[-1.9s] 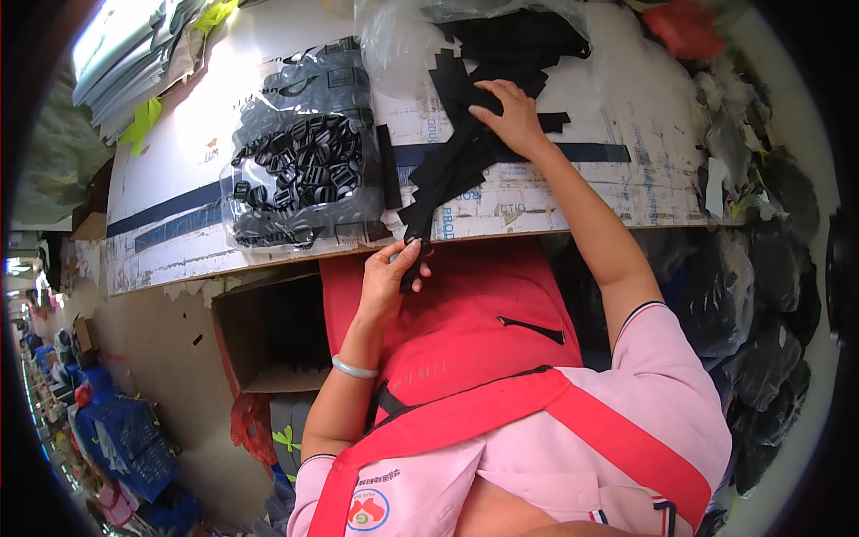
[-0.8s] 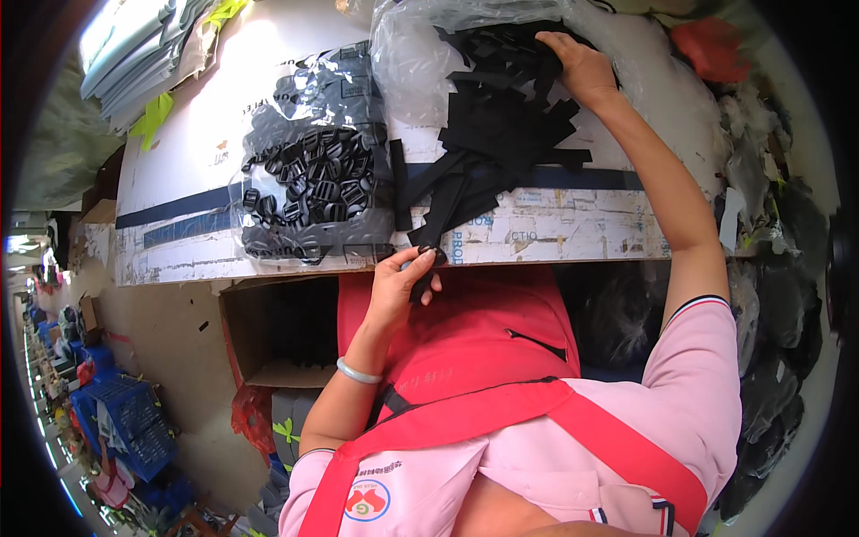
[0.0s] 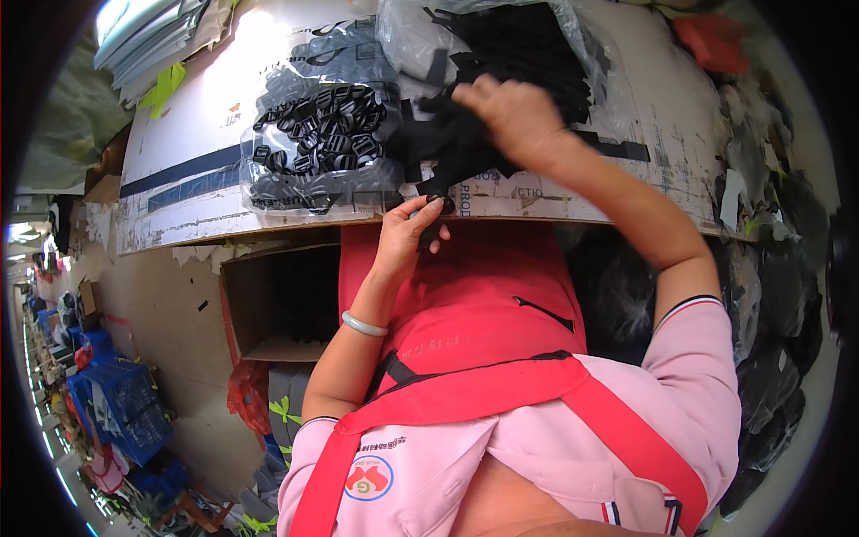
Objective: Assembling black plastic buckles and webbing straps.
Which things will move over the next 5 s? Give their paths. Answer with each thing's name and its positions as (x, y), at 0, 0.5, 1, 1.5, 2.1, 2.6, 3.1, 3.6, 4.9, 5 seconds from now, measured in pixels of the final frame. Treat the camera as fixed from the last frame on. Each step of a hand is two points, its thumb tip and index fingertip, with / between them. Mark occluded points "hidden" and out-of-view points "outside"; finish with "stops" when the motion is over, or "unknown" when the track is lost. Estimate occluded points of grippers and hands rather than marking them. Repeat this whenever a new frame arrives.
black plastic buckle: (442, 204) (422, 218) (414, 247) (415, 246) (436, 263) (414, 231) (418, 231) (420, 238) (432, 269) (432, 270)
short black webbing strap: hidden hidden hidden hidden (428, 210) (442, 267) (434, 260) (432, 224) (432, 272) (432, 270)
left hand: (438, 204)/(445, 208) (419, 219)/(428, 223) (410, 251)/(419, 251) (411, 251)/(419, 253) (425, 268)/(433, 265) (412, 241)/(418, 238) (417, 248)/(414, 238) (411, 242)/(419, 237) (426, 281)/(428, 269) (425, 283)/(428, 271)
right hand: (495, 118)/(465, 94) (476, 184)/(443, 146) (452, 148)/(453, 134) (463, 150)/(464, 139) (438, 222)/(437, 214) (435, 242)/(432, 244) (437, 225)/(431, 233) (436, 239)/(438, 236) (437, 258)/(438, 258) (437, 255)/(438, 250)

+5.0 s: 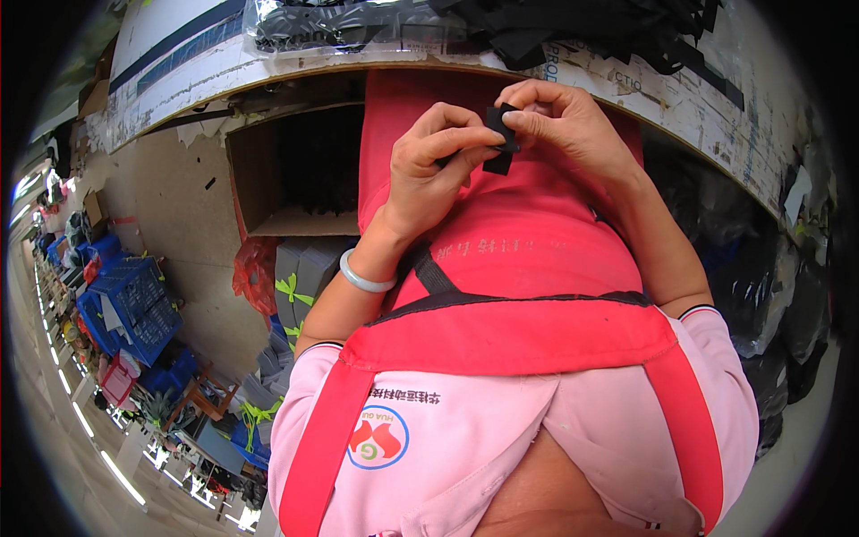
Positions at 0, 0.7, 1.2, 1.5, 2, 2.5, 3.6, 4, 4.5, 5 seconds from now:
black plastic buckle: hidden (313, 169) (400, 114) (417, 119) (431, 108) (438, 107) (433, 104) (441, 107) (455, 107) (465, 134)
short black webbing strap: hidden hidden (475, 97) (491, 151) (482, 141) (475, 138) (472, 133) (466, 102) (464, 129) (466, 140)
left hand: (488, 153)/(497, 138) (302, 156)/(301, 133) (403, 113)/(419, 119) (396, 104)/(423, 116) (407, 96)/(433, 108) (416, 93)/(440, 105) (427, 101)/(440, 98) (438, 106)/(447, 101) (451, 120)/(450, 103) (461, 147)/(465, 133)
right hand: (510, 120)/(510, 115) outside (455, 29)/(439, 28) (466, 105)/(455, 104) (464, 107)/(462, 108) (464, 116)/(458, 112) (477, 107)/(469, 98) (483, 100)/(472, 93) (468, 109)/(468, 115) (473, 109)/(471, 111)

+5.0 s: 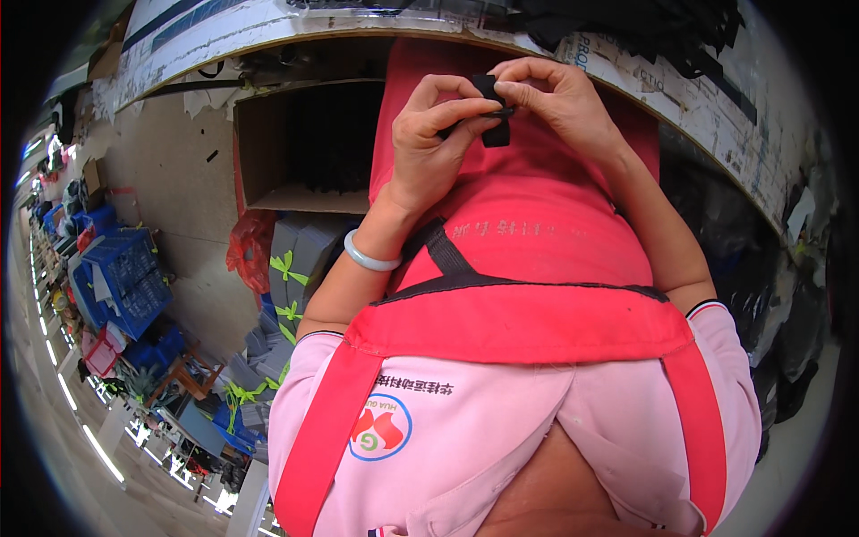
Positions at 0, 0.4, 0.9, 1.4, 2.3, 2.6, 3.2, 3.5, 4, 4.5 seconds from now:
black plastic buckle: (494, 107) (494, 128) hidden hidden hidden hidden hidden hidden hidden hidden
black plastic buckle: hidden hidden (314, 158) (451, 108) (463, 109) (469, 108) (482, 90) (476, 92) (477, 84) (481, 90)
short black webbing strap: hidden hidden (519, 90) (509, 101) (495, 157) (484, 153) (486, 98) (478, 102) (492, 104) (488, 101)
left hand: (489, 120)/(496, 105) (490, 137)/(495, 123) (295, 143)/(308, 126) (451, 109)/(455, 109) (447, 103)/(474, 92) (454, 100)/(473, 88) (458, 86)/(465, 77) (465, 91)/(479, 91) (473, 87)/(474, 77) (477, 103)/(479, 88)
right hand: (504, 84)/(500, 87) (499, 91)/(503, 90) (534, 106)/(526, 92) (512, 101)/(504, 96) (485, 104)/(482, 120) (491, 97)/(485, 115) (493, 87)/(482, 85) (490, 97)/(483, 93) (495, 94)/(501, 100) (500, 87)/(496, 80)

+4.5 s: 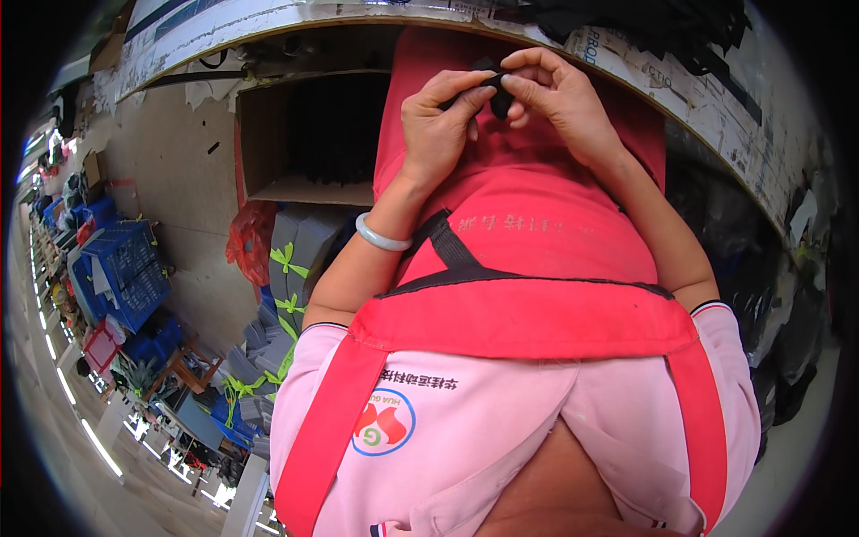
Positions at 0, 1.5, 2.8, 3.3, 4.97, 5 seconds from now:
black plastic buckle: hidden (415, 78) (497, 66) (502, 69) (498, 124) (501, 128)
short black webbing strap: hidden hidden (534, 96) (520, 58) (512, 112) (515, 118)
left hand: (487, 93)/(489, 78) (409, 78)/(418, 69) (492, 81)/(493, 63) (481, 64)/(494, 68) (492, 123)/(497, 106) (494, 127)/(499, 110)
right hand: (510, 78)/(506, 71) (606, 7)/outside (524, 59)/(510, 62) (526, 69)/(525, 59) (529, 82)/(519, 76) (532, 78)/(525, 74)

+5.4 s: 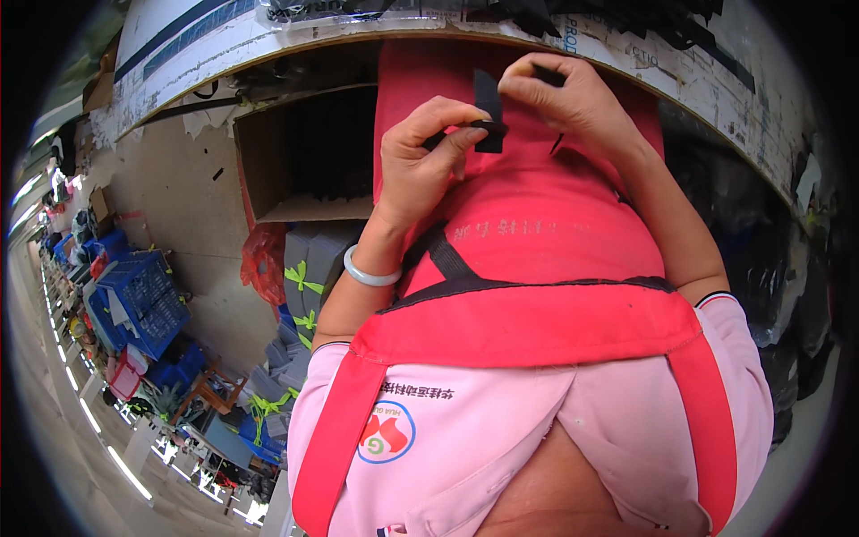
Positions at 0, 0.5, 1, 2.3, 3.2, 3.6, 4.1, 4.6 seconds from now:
black plastic buckle: (486, 129) (500, 141) (508, 161) hidden hidden hidden hidden hidden
short black webbing strap: (487, 107) (494, 115) (501, 128) hidden hidden hidden hidden hidden
short black webbing strap: (550, 83) (540, 92) (541, 86) (520, 154) (504, 65) (507, 93) (513, 115) (515, 116)
black plastic buckle: hidden hidden hidden (413, 139) (450, 100) (463, 93) (475, 90) (477, 89)
left hand: (476, 133)/(481, 120) (485, 154)/(498, 141) (487, 171)/(504, 160) (415, 126)/(426, 107) (449, 105)/(464, 106) (459, 100)/(464, 101) (469, 104)/(468, 96) (472, 107)/(468, 95)
right hand: (508, 92)/(507, 95) (505, 93)/(495, 98) (504, 89)/(508, 99) (534, 148)/(514, 136) (481, 77)/(478, 80) (495, 77)/(495, 91) (492, 87)/(470, 69) (491, 73)/(473, 58)

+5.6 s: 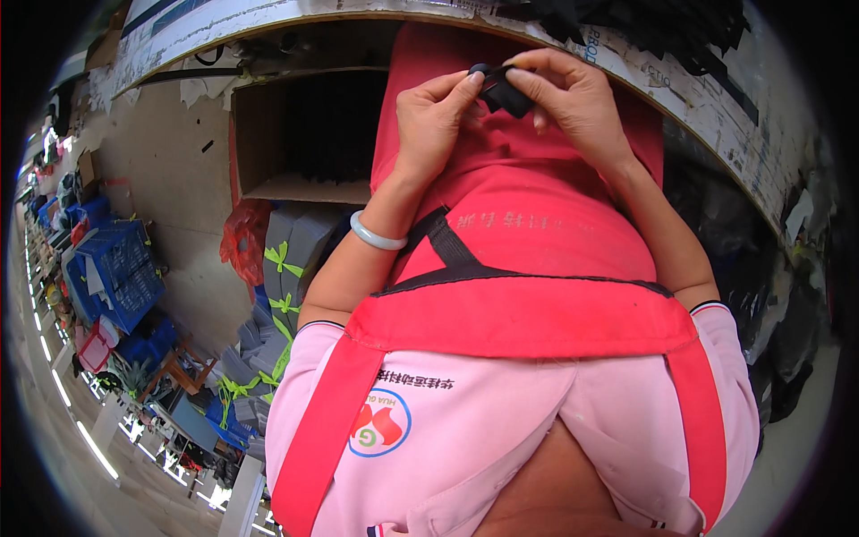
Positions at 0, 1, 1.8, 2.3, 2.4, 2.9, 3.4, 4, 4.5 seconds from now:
black plastic buckle: (483, 79) (501, 87) hidden hidden hidden hidden hidden hidden hidden
handful of black plastic buckles: hidden hidden outside outside outside outside (481, 103) (478, 98) (467, 103)
black plastic buckle: hidden hidden hidden hidden hidden hidden (507, 81) (526, 81) (524, 80)
left hand: (478, 80)/(484, 80) (496, 117)/(504, 102) outside outside outside outside (460, 40)/(518, 71) (496, 70)/(511, 64) (466, 57)/(500, 66)
right hand: (520, 77)/(511, 68) (514, 81)/(512, 75) (489, 123)/(482, 123) (495, 111)/(488, 112) (496, 111)/(488, 113) (505, 80)/(494, 72) (506, 84)/(498, 68) (537, 70)/(517, 69) (538, 73)/(516, 67)

